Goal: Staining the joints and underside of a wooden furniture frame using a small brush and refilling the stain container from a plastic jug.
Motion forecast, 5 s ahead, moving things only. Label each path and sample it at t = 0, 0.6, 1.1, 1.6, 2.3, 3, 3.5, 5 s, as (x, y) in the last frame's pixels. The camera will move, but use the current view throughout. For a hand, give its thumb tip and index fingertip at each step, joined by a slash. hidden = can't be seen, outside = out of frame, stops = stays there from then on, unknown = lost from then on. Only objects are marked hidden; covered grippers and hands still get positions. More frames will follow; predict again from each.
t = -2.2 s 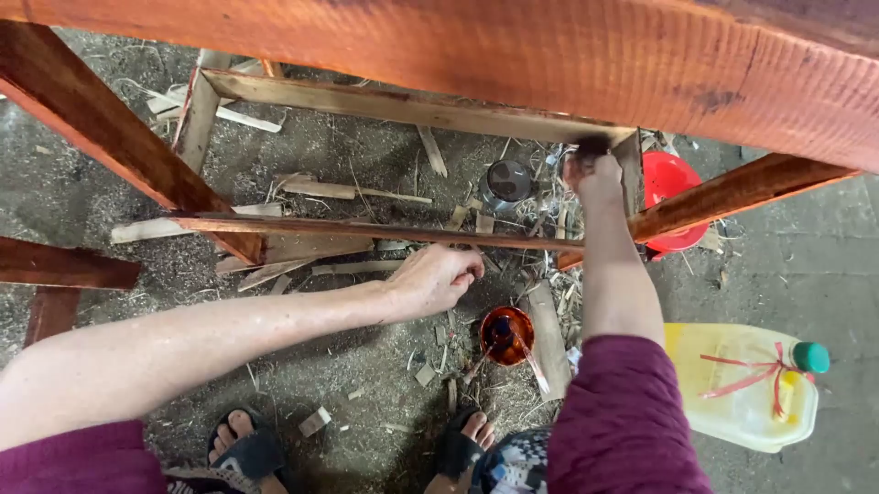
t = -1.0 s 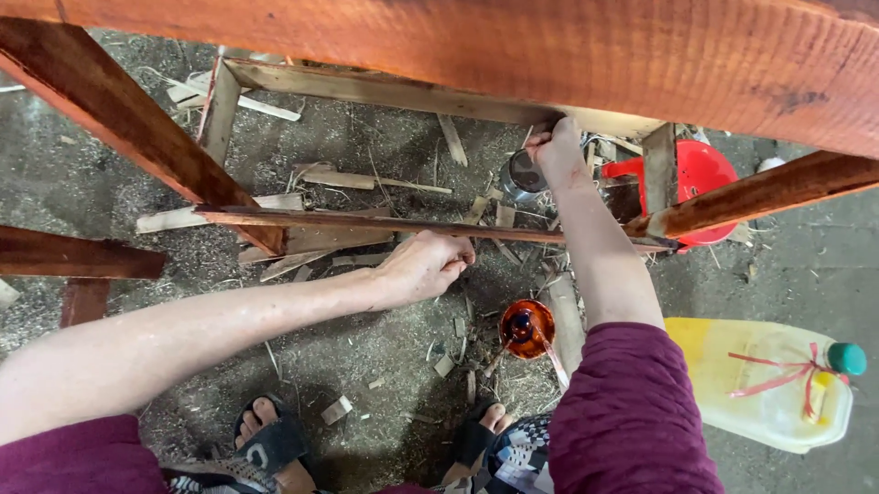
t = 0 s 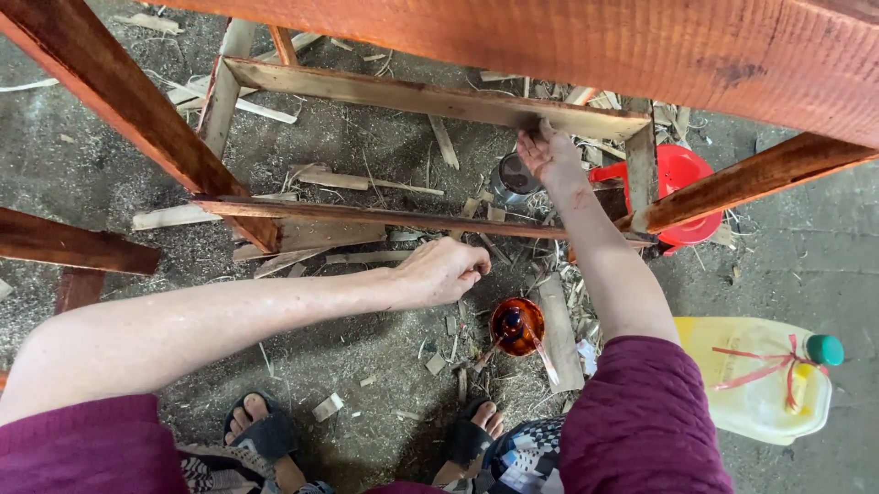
small dark brown sandpaper piece: (530, 125) (535, 122) (483, 118) (535, 122) (554, 125) (503, 129) (515, 125) (600, 141)
left hand: (471, 276)/(475, 280) (467, 279)/(470, 281) (476, 278)/(481, 282) (475, 273)/(477, 278) (474, 280)/(477, 286) (472, 272)/(474, 276) (479, 271)/(483, 275) (498, 249)/(527, 215)
right hand: (548, 116)/(538, 123) (549, 113)/(544, 125) (488, 123)/(479, 121) (547, 119)/(537, 121) (571, 119)/(560, 123) (513, 127)/(510, 125) (529, 118)/(529, 118) (615, 139)/(613, 133)

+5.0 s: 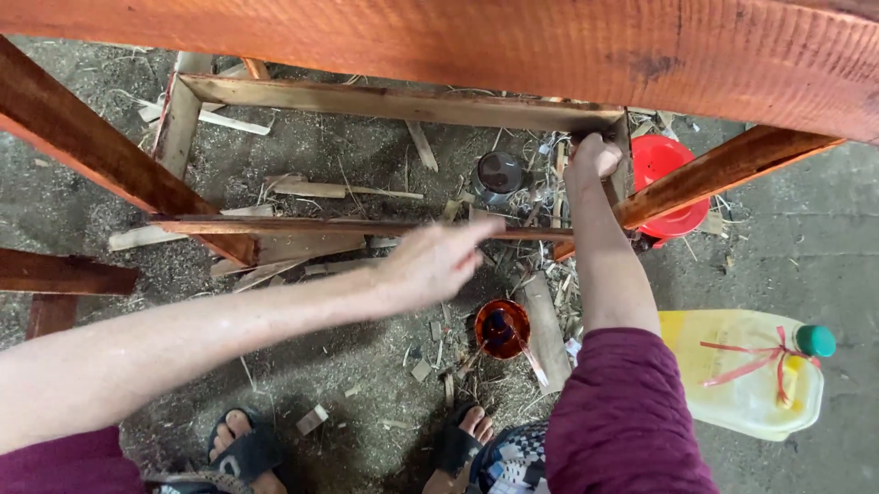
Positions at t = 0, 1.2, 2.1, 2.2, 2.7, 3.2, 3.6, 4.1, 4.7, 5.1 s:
small dark brown sandpaper piece: (586, 134) (583, 123) (501, 113) (527, 117) (503, 118) (508, 137) (540, 135) (516, 125) (541, 125) (534, 130)
left hand: (475, 250)/(502, 214) (467, 345)/(515, 298) (463, 363)/(462, 337) (472, 367)/(490, 355) (464, 380)/(469, 383) (461, 391)/(468, 392) (450, 396)/(462, 396) (453, 395)/(458, 402) (446, 392)/(456, 392) (447, 391)/(453, 395)
right hand: (601, 131)/(599, 126) (589, 128)/(584, 130) (504, 130)/(504, 115) (520, 135)/(537, 109) (505, 124)/(498, 114) (514, 138)/(513, 132) (544, 138)/(540, 137) (520, 125)/(517, 118) (553, 119)/(559, 124) (547, 124)/(541, 122)

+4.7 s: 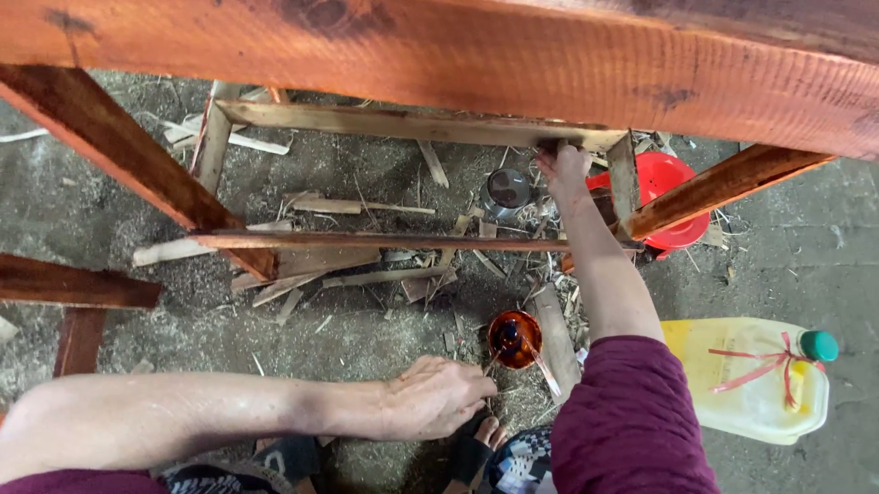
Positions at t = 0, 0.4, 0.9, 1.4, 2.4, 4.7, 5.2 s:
small dark brown sandpaper piece: (551, 145) (544, 149) (565, 147) (510, 143) (517, 146) (533, 137) (586, 147)
left hand: (467, 398)/(477, 399) (469, 398)/(474, 401) (464, 393)/(474, 397) (450, 398)/(462, 401) (455, 395)/(465, 395) (466, 372)/(445, 362) (455, 372)/(436, 382)
right hand: (562, 140)/(567, 144) (556, 144)/(551, 142) (580, 147)/(582, 145) (515, 140)/(510, 130) (508, 158)/(507, 150) (516, 169)/(550, 155) (594, 150)/(593, 142)

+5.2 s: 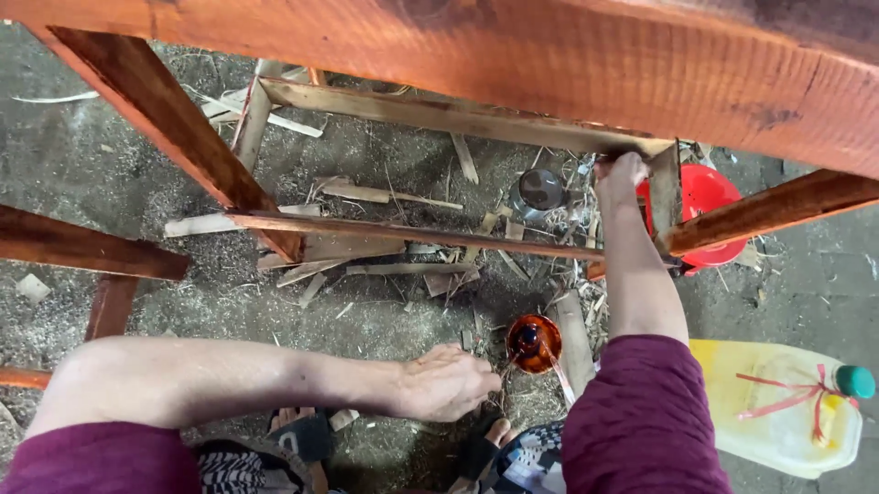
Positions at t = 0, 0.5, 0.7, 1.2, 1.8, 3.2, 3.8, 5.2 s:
small dark brown sandpaper piece: (617, 152) (478, 135) (576, 150) (465, 135) (444, 126) (267, 104) (305, 105) (288, 99)
left hand: (476, 372)/(458, 380) (481, 334)/(486, 340) (441, 227)/(451, 220) (468, 159)/(467, 158) (437, 131)/(433, 124) (278, 108)/(284, 104) (307, 107)/(307, 106) (314, 96)/(304, 84)
right hand: (625, 156)/(624, 148) (493, 126)/(485, 119) (563, 157)/(566, 145) (476, 124)/(484, 122) (450, 149)/(455, 150) (487, 157)/(488, 156) (484, 154)/(486, 154) (524, 167)/(522, 165)

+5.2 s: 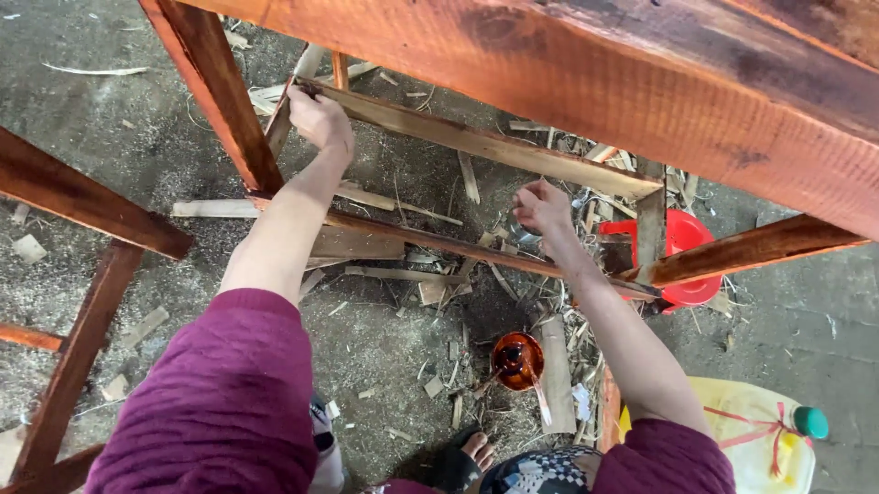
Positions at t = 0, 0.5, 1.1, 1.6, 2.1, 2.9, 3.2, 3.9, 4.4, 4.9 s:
small dark brown sandpaper piece: (306, 91) (334, 105) (357, 107) (351, 107) (367, 110) (393, 114) (369, 106) (315, 88) (412, 122) (392, 124)
left hand: (332, 91)/(324, 79) (324, 94)/(308, 80) (360, 111)/(367, 102) (364, 112)/(360, 108) (463, 151)/(462, 149) (396, 118)/(397, 115) (472, 131)/(470, 135) (324, 95)/(320, 88) (419, 130)/(414, 122) (499, 143)/(500, 147)
right hand: (524, 180)/(522, 179) (543, 188)/(541, 185) (540, 194)/(539, 192) (535, 198)/(533, 196) (534, 199)/(533, 196) (522, 198)/(521, 196) (526, 198)/(524, 196) (519, 200)/(518, 197) stops

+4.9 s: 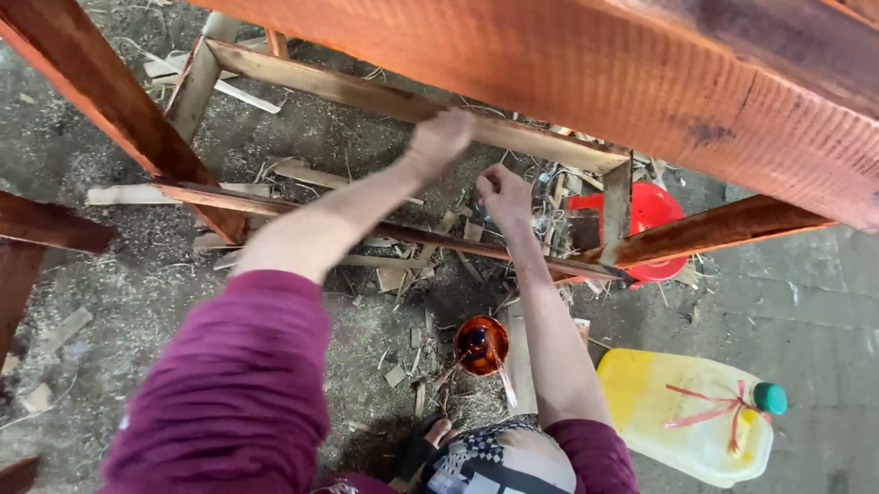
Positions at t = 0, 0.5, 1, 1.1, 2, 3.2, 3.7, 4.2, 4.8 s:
small dark brown sandpaper piece: (342, 101) (324, 103) (393, 106) (361, 97) (382, 96) hidden hidden hidden (232, 41)
left hand: (460, 120)/(461, 125) (342, 108)/(336, 109) (399, 117)/(402, 115) (370, 111)/(370, 109) (396, 108)/(399, 105) (329, 78)/(302, 65) (295, 58)/(291, 56) (355, 87)/(342, 73) (256, 60)/(236, 43)
right hand: (478, 185)/(477, 181) (475, 183)/(470, 181) (478, 182)/(475, 181) (478, 182)/(474, 181) (504, 168)/(501, 167) stops

